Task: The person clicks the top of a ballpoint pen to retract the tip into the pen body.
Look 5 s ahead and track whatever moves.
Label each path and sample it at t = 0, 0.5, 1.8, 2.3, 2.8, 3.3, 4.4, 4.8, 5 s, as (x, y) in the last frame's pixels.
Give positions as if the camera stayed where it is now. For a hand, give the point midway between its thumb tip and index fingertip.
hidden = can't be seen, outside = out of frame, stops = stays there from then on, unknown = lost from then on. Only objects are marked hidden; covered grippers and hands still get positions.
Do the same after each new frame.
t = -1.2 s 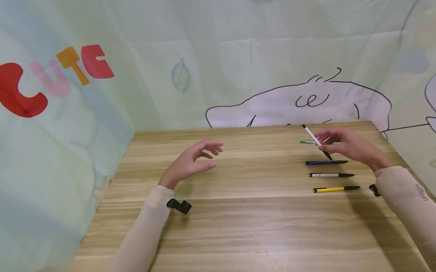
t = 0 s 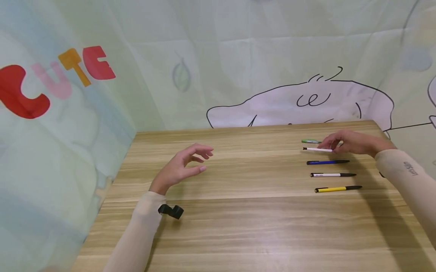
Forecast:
blue pen with black grip: (328, 162) (328, 162) (328, 162) (328, 159) (325, 153) (320, 150) (305, 144) (299, 142) (297, 143)
left hand: (201, 159) (202, 159) (205, 159) (207, 158) (210, 157) (217, 152) (243, 134) (251, 131) (254, 131)
right hand: (316, 150) (317, 151) (316, 162) (317, 160) (315, 155) (309, 153) (295, 147) (289, 145) (286, 146)

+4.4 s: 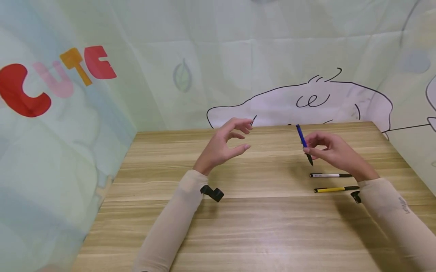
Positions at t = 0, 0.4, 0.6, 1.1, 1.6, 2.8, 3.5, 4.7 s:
blue pen with black grip: (305, 144) (298, 142) (296, 143) (289, 141) (285, 139) (282, 135) (282, 136) (294, 137)
left hand: (243, 134) (250, 131) (254, 131) (265, 129) (272, 129) (276, 128) (276, 129) (248, 132)
right hand: (295, 147) (288, 145) (285, 146) (279, 144) (274, 141) (272, 138) (272, 138) (283, 141)

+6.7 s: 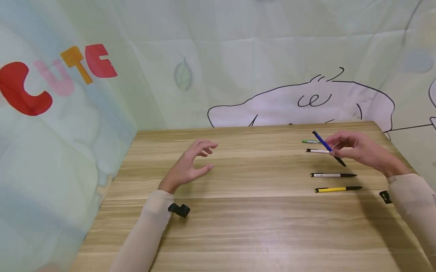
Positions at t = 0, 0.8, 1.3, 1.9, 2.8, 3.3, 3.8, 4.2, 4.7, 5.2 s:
blue pen with black grip: (329, 149) (332, 157) (333, 161) (332, 162) (326, 162) stops
white pen with black grip and printed label: (334, 175) (334, 175) (334, 175) (334, 175) (334, 175) (334, 175) (333, 175) (333, 174) (332, 167) (330, 163)
left hand: (207, 155) (206, 157) (206, 157) (207, 156) (210, 155) (211, 155) (212, 155) (212, 155) (213, 155) (217, 152)
right hand: (318, 149) (320, 156) (319, 162) (320, 163) (319, 163) (319, 172) (320, 176) (322, 176) (321, 168) (319, 163)

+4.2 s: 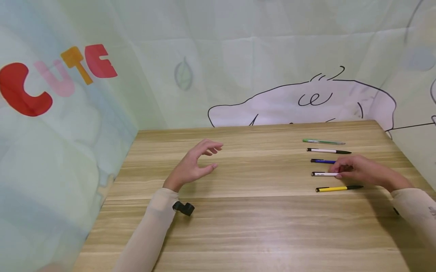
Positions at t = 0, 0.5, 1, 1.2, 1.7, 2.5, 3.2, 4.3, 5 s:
white pen with black grip and printed label: (334, 174) (334, 166) (332, 162) (330, 160) (326, 155) (323, 147) (317, 146) (308, 144) (305, 142)
left hand: (212, 155) (214, 155) (217, 151) (221, 149) (232, 144) (243, 139) (255, 135) (278, 136) (290, 133)
right hand: (323, 175) (322, 168) (319, 163) (318, 161) (314, 157) (310, 150) (305, 148) (297, 147) (294, 145)

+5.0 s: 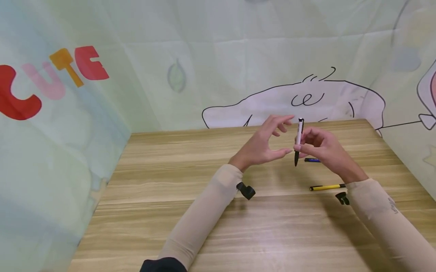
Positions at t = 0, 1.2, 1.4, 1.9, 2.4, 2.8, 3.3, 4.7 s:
white pen with black grip and printed label: (298, 142) (296, 140) (295, 140) (295, 140) (294, 141) (297, 144) (307, 150) (328, 169)
left hand: (283, 133) (290, 135) (289, 134) (289, 133) (285, 131) (272, 133) (254, 138) (209, 145)
right hand: (287, 144) (285, 144) (285, 143) (284, 142) (282, 144) (286, 147) (297, 152) (317, 170)

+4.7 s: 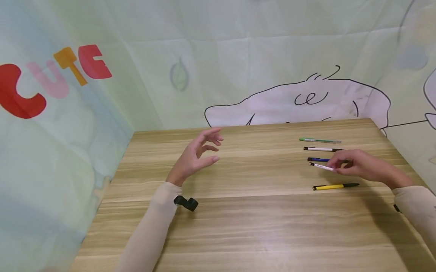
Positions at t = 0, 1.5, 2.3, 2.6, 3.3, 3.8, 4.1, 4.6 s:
yellow pen with black grip: (336, 186) (336, 186) (336, 186) (336, 186) (335, 187) (334, 180) (333, 171) (331, 158)
left hand: (212, 144) (191, 155) (195, 154) (196, 153) (197, 153) (204, 151) (209, 150) (216, 148)
right hand: (320, 170) (323, 175) (324, 176) (323, 184) (321, 189) (322, 181) (322, 171) (320, 158)

